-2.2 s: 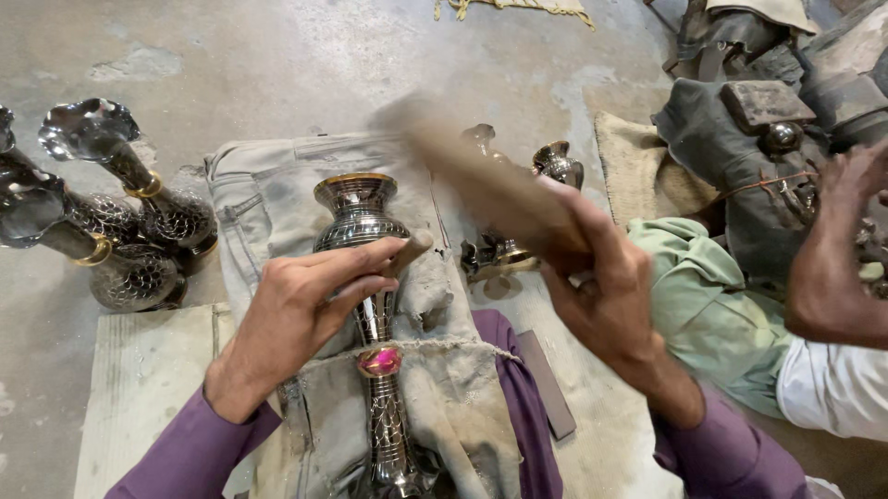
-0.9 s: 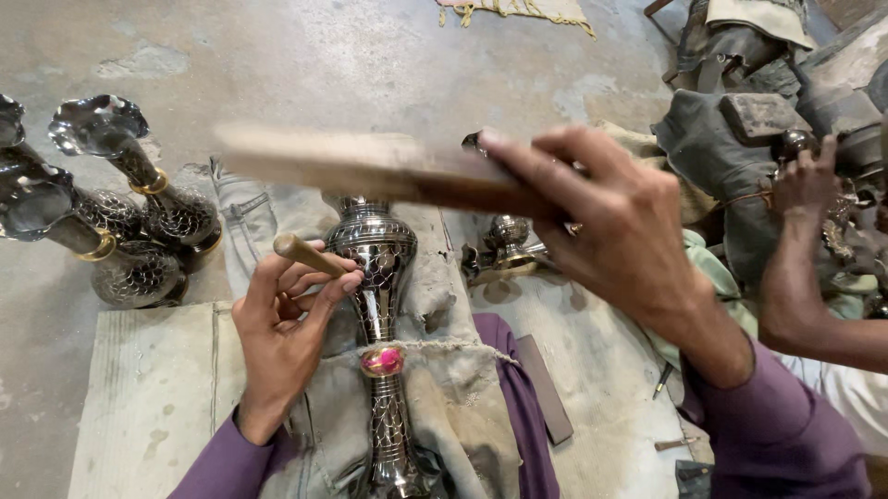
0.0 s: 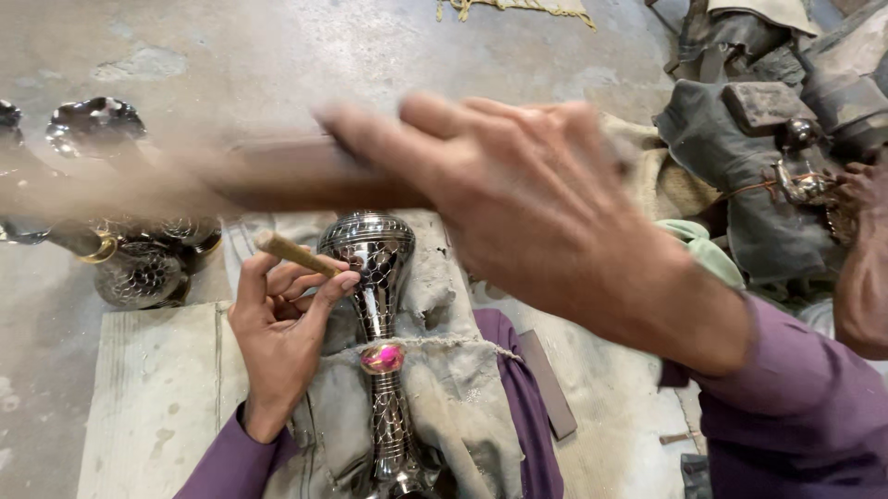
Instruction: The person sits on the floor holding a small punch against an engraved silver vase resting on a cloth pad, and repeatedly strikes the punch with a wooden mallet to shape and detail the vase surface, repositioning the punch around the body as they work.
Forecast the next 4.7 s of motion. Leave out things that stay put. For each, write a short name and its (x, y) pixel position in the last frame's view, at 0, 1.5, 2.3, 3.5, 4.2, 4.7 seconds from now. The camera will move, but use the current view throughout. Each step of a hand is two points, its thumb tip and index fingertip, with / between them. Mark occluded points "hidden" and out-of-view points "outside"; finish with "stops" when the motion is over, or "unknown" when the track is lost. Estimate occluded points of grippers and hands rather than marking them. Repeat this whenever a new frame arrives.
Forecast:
long wooden mallet: (277, 176) (605, 339) (572, 309) (368, 214) (438, 197) (485, 221)
small punch: (301, 255) (444, 303) (432, 279) (343, 271) (380, 246) (416, 250)
left hand: (341, 278)/(303, 253) (407, 303)/(450, 287) (402, 292)/(442, 260) (358, 284)/(332, 247) (371, 277)/(366, 227) (400, 283)/(412, 231)
right hand: (383, 163)/(330, 117) (517, 332)/(536, 321) (530, 332)/(541, 297) (505, 195)/(463, 143) (525, 207)/(510, 165) (540, 261)/(541, 223)

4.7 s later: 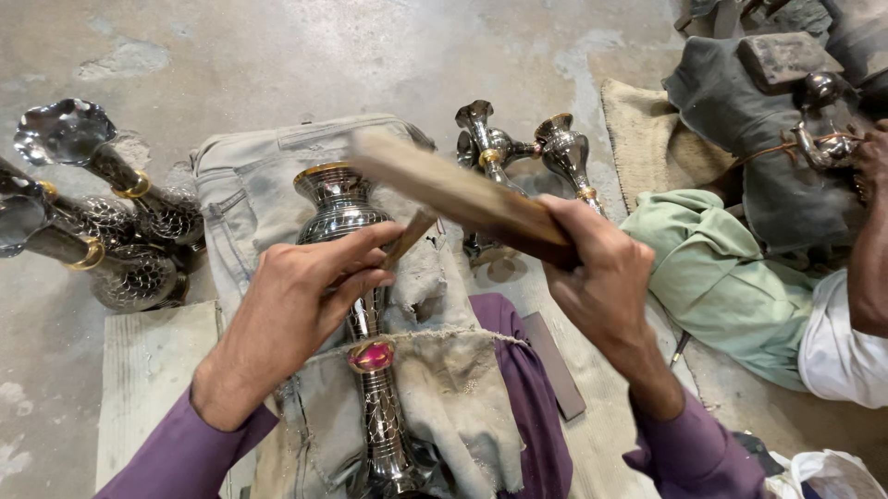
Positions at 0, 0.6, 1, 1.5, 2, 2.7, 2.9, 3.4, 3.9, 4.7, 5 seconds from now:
long wooden mallet: (479, 205) (550, 317) (412, 446) (423, 473) (384, 453) (499, 218) (463, 240) (502, 221) (472, 174) (385, 169) (312, 187)
small punch: (404, 241) (414, 271) (325, 352) (335, 346) (309, 322) (412, 255) (414, 260) (406, 259) (372, 246) (315, 257) (317, 258)
left hand: (389, 276)/(398, 221) (382, 293)/(416, 260) (366, 373)/(334, 333) (373, 368)/(340, 334) (336, 352)/(312, 311) (386, 286)/(413, 239) (386, 288)/(421, 244) (384, 286)/(410, 243) (355, 280)/(359, 227) (346, 276)/(301, 237) (347, 280)/(305, 240)
right hand: (538, 244)/(537, 205) (518, 332)/(530, 325) (451, 472)/(451, 431) (429, 461)/(428, 448) (460, 455)/(456, 418) (512, 316)/(532, 252) (518, 309)/(518, 244) (554, 296)/(558, 223) (561, 258)/(545, 190) (522, 184)/(471, 120) (493, 168)/(405, 101)

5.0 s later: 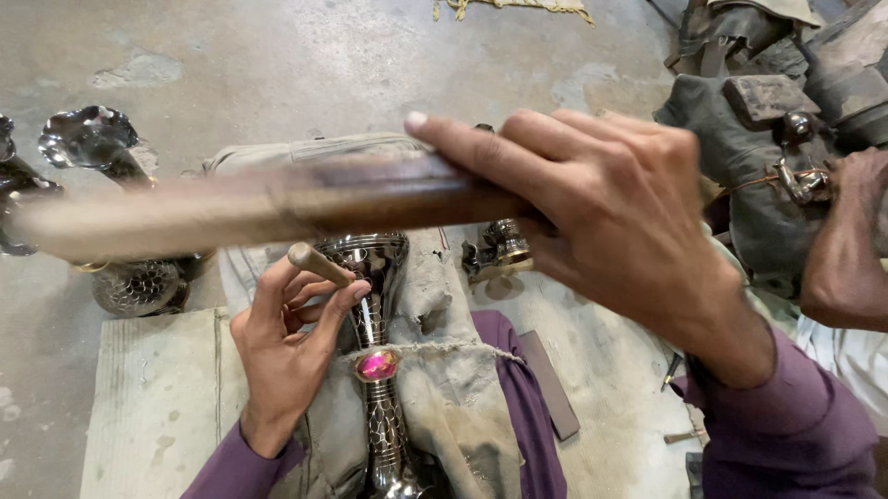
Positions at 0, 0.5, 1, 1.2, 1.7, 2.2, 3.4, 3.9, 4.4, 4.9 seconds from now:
long wooden mallet: (333, 198) (382, 165) (527, 173) (507, 200) (503, 253) (479, 272) (584, 290) (569, 235) (489, 132) (423, 183)
small punch: (326, 268) (366, 252) (405, 255) (405, 256) (418, 272) (425, 278) (443, 284) (416, 266) (383, 249) (337, 265)
left hand: (354, 291)/(315, 250) (367, 284)/(355, 229) (386, 290)/(401, 233) (385, 291)/(397, 237) (394, 301)/(416, 250) (393, 302)/(428, 257) (394, 282)/(454, 264) (388, 290)/(412, 245) (370, 281)/(370, 230) (357, 280)/(324, 239)
right hand: (503, 188)/(427, 123) (516, 215)/(493, 147) (537, 267)/(548, 219) (553, 274)/(563, 228) (552, 299)/(563, 259) (523, 329)/(526, 271) (531, 327)/(553, 293) (537, 288)/(546, 241) (542, 231)/(527, 158) (527, 230)/(493, 160)

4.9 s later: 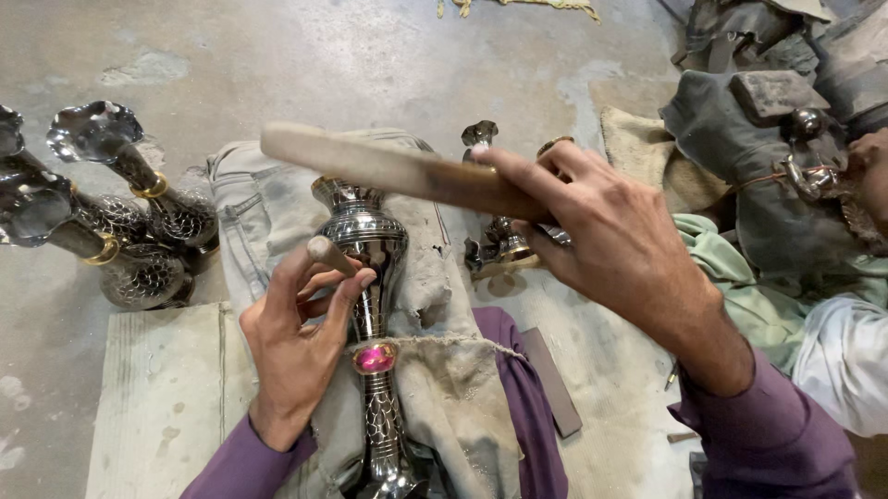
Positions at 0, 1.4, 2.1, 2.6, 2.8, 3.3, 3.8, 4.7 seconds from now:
long wooden mallet: (423, 177) (453, 222) (475, 171) (493, 231) (573, 225) (588, 282) (547, 240) (598, 243)
small punch: (337, 259) (361, 268) (400, 242) (430, 246) (429, 249) (359, 221) (442, 264) (443, 264)
left hand: (358, 274)/(324, 233) (367, 278)/(353, 247) (383, 275)/(393, 220) (408, 281)/(430, 227) (405, 284)/(430, 229) (365, 256)/(367, 199) (405, 279)/(444, 256) (391, 273)/(440, 248)
right hand: (527, 225)/(493, 155) (541, 210)/(511, 170) (539, 241)/(526, 180) (537, 286)/(539, 237) (534, 298)/(537, 249) (524, 343)/(541, 306) (507, 343)/(523, 327) (524, 314)/(540, 297)

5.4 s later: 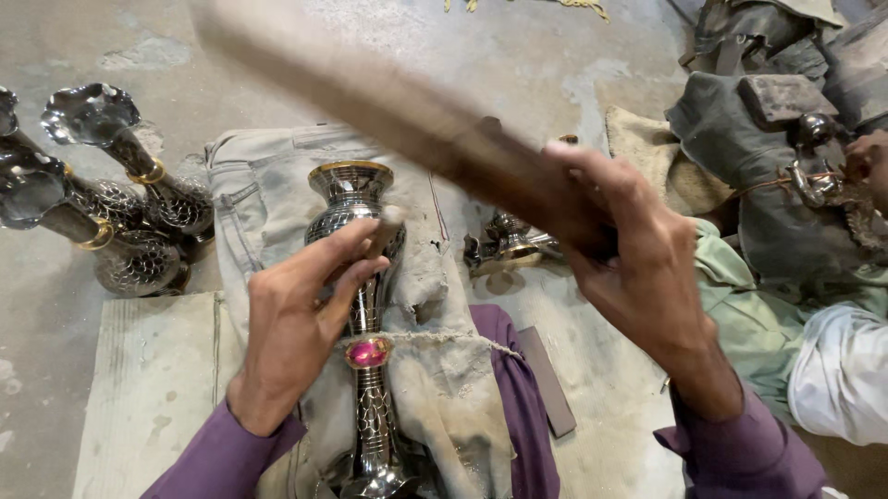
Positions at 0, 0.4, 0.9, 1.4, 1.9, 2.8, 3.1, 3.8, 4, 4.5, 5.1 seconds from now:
long wooden mallet: (423, 128) (397, 209) (323, 208) (327, 152) (476, 128) (514, 230) (536, 209) (568, 247) (507, 256) (499, 222) (391, 135)
small punch: (380, 237) (355, 246) (353, 246) (350, 247) (395, 238) (423, 237) (439, 251) (443, 255) (444, 261) (433, 243) (352, 225)
left hand: (368, 262)/(370, 214) (359, 263)/(338, 223) (359, 271)/(331, 253) (370, 265)/(350, 232) (386, 266)/(387, 221) (405, 268)/(418, 221) (402, 272)/(440, 240) (410, 271)/(448, 241) (405, 268)/(452, 246) (393, 263)/(431, 229) (361, 252)/(343, 208)
right hand: (552, 227)/(564, 150) (527, 238)/(508, 170) (531, 224)/(496, 163) (524, 237)/(517, 182) (538, 247)/(549, 204) (529, 291)/(541, 249) (534, 295)/(557, 267) (530, 309)/(555, 293) (529, 316)/(548, 289) (552, 292)/(570, 255) (556, 195)/(530, 126)

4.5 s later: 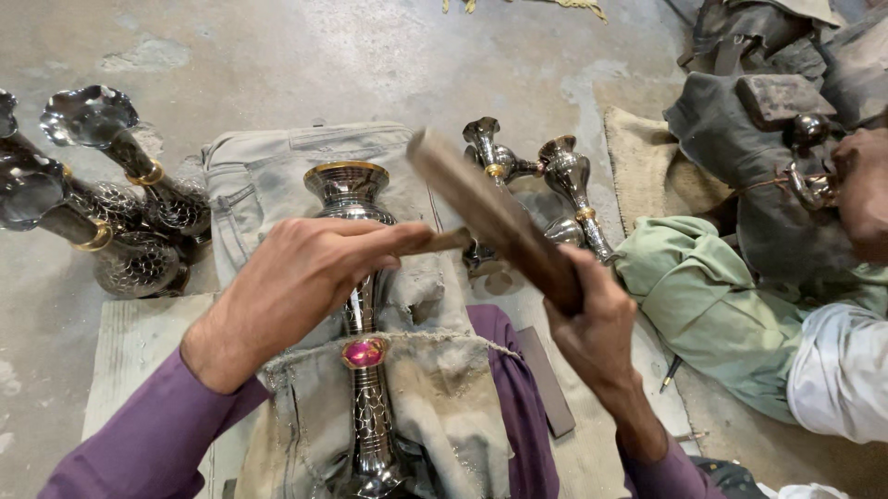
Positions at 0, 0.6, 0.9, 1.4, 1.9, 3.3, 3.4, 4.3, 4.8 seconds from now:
long wooden mallet: (497, 222) (387, 135) (306, 187) (342, 164) (290, 194) (439, 183) (493, 134) (476, 187) (632, 273)
small punch: (430, 243) (349, 226) (324, 247) (320, 246) (325, 262) (394, 233) (394, 237) (414, 240) (344, 185)
left hand: (390, 263)/(428, 228) (358, 252)/(340, 209) (352, 261)/(321, 231) (354, 254)/(310, 224) (354, 260)/(322, 240) (383, 262)/(387, 212) (385, 263)/(390, 212) (394, 271)/(415, 219) (356, 234)/(346, 172)
right hand: (550, 292)/(568, 254) (552, 194)/(525, 126) (520, 205)/(478, 132) (548, 205)/(501, 130) (482, 198)/(425, 128) (540, 231)/(531, 179) (532, 225)/(538, 175) (541, 247)/(547, 198) (500, 360)/(531, 329)

